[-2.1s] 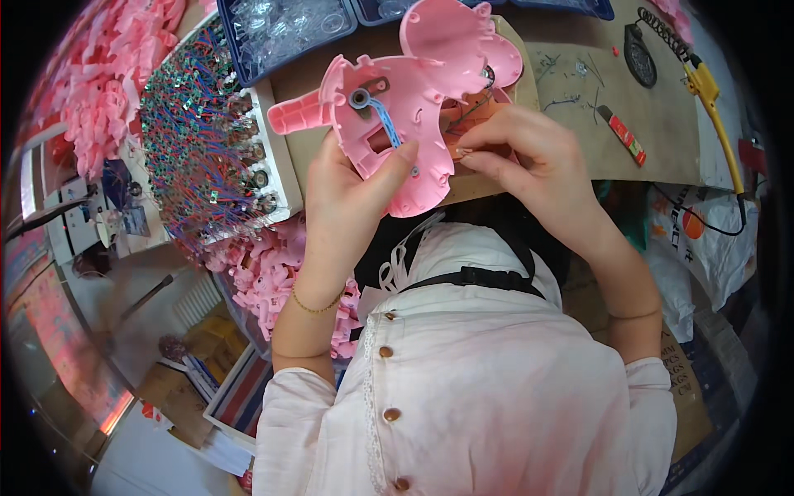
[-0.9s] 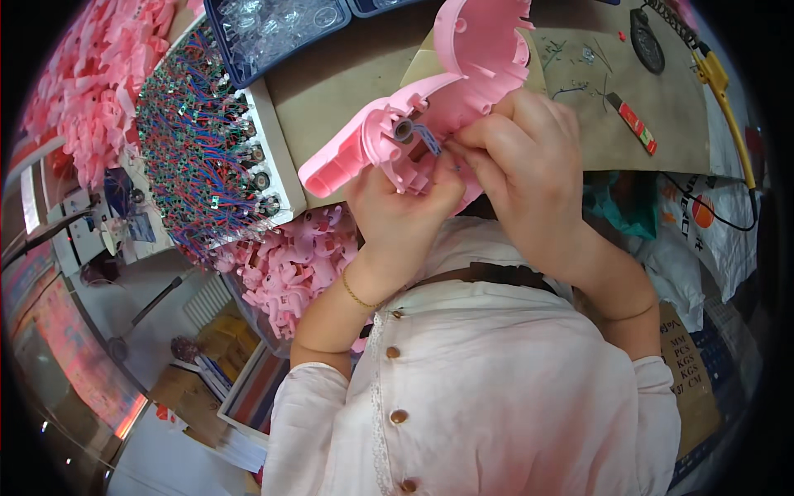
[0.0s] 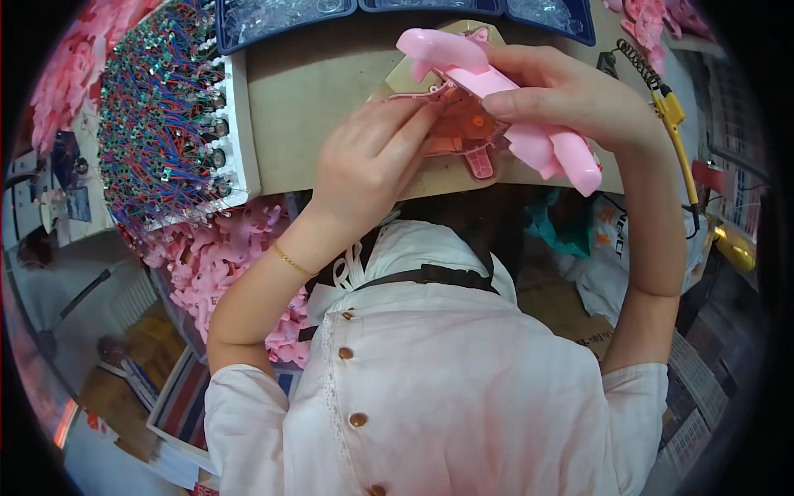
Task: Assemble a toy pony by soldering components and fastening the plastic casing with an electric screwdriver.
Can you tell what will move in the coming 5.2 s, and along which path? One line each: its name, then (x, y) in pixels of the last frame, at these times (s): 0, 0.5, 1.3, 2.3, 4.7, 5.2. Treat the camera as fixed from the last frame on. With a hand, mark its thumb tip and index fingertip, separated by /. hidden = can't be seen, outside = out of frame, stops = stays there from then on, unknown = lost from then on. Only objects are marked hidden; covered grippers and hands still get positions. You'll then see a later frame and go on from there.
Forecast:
pink pony casing half with blue linkage: (496, 97) (486, 90) (456, 111) (457, 111) stops
electric screwdriver with blue feed tube: hidden hidden outside hidden outside (671, 39)
left hand: (422, 141)/(427, 112) (422, 183)/(464, 142) (374, 186)/(374, 152) (431, 162)/(468, 98) (484, 125)/(478, 68) (451, 118)/(471, 63)
right hand: (486, 106)/(461, 80) (458, 87)/(442, 91) (475, 153)/(417, 93) (473, 177)/(460, 197) unknown

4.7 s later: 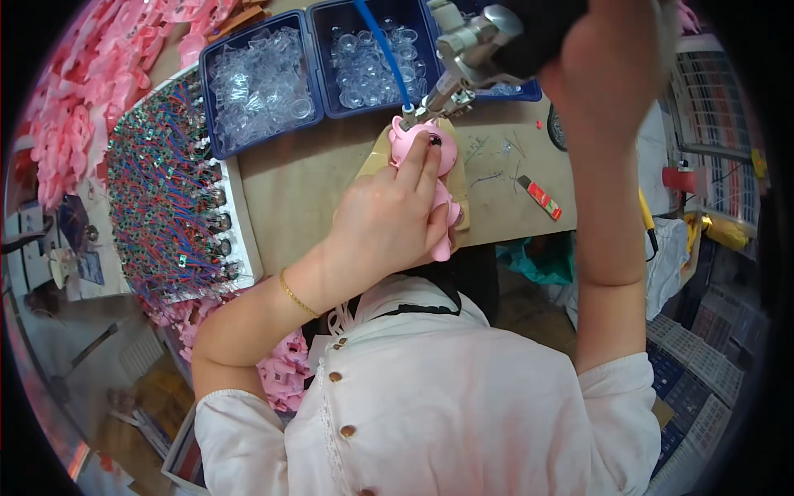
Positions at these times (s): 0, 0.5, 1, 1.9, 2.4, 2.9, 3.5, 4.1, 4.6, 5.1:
electric screwdriver with blue feed tube: (509, 43) (586, 106) (668, 131) (667, 99) (514, 102) (525, 15) (515, 72) (570, 110) (490, 153) hidden
left hand: (436, 205)/(427, 155) (410, 200)/(421, 150) (422, 195)/(431, 148) (371, 108)/(373, 87) (286, 69)/(284, 67) (261, 57)/(258, 59) (278, 195)/(279, 180) (382, 293)/(378, 280) (393, 296)/(388, 295) (353, 251)/(355, 231)

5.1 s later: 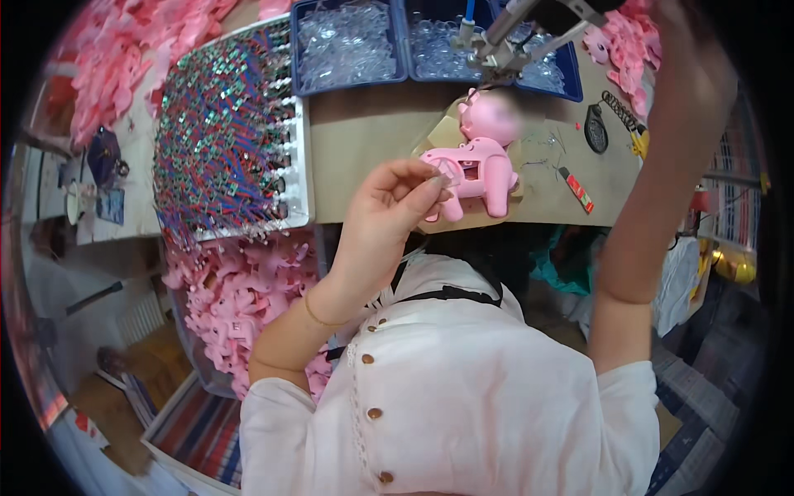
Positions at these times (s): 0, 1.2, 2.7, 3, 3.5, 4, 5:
pink pony casing half with blue linkage: (474, 159) (473, 146) (431, 181) (416, 187) (432, 199) (429, 249) (490, 253)
pink pony casing half with orange gearbox: hidden hidden (455, 244) (443, 247) (434, 264) (406, 219) (451, 249)
small clear plastic dome: (439, 184) hidden (379, 170) (362, 176) (369, 184) (360, 281) hidden
left hand: (427, 189)/(429, 173) (444, 201)/(452, 163) (440, 230)/(444, 203) (428, 242)/(429, 201) (445, 277)/(418, 193) (416, 255)/(405, 214) (460, 295)/(439, 219)

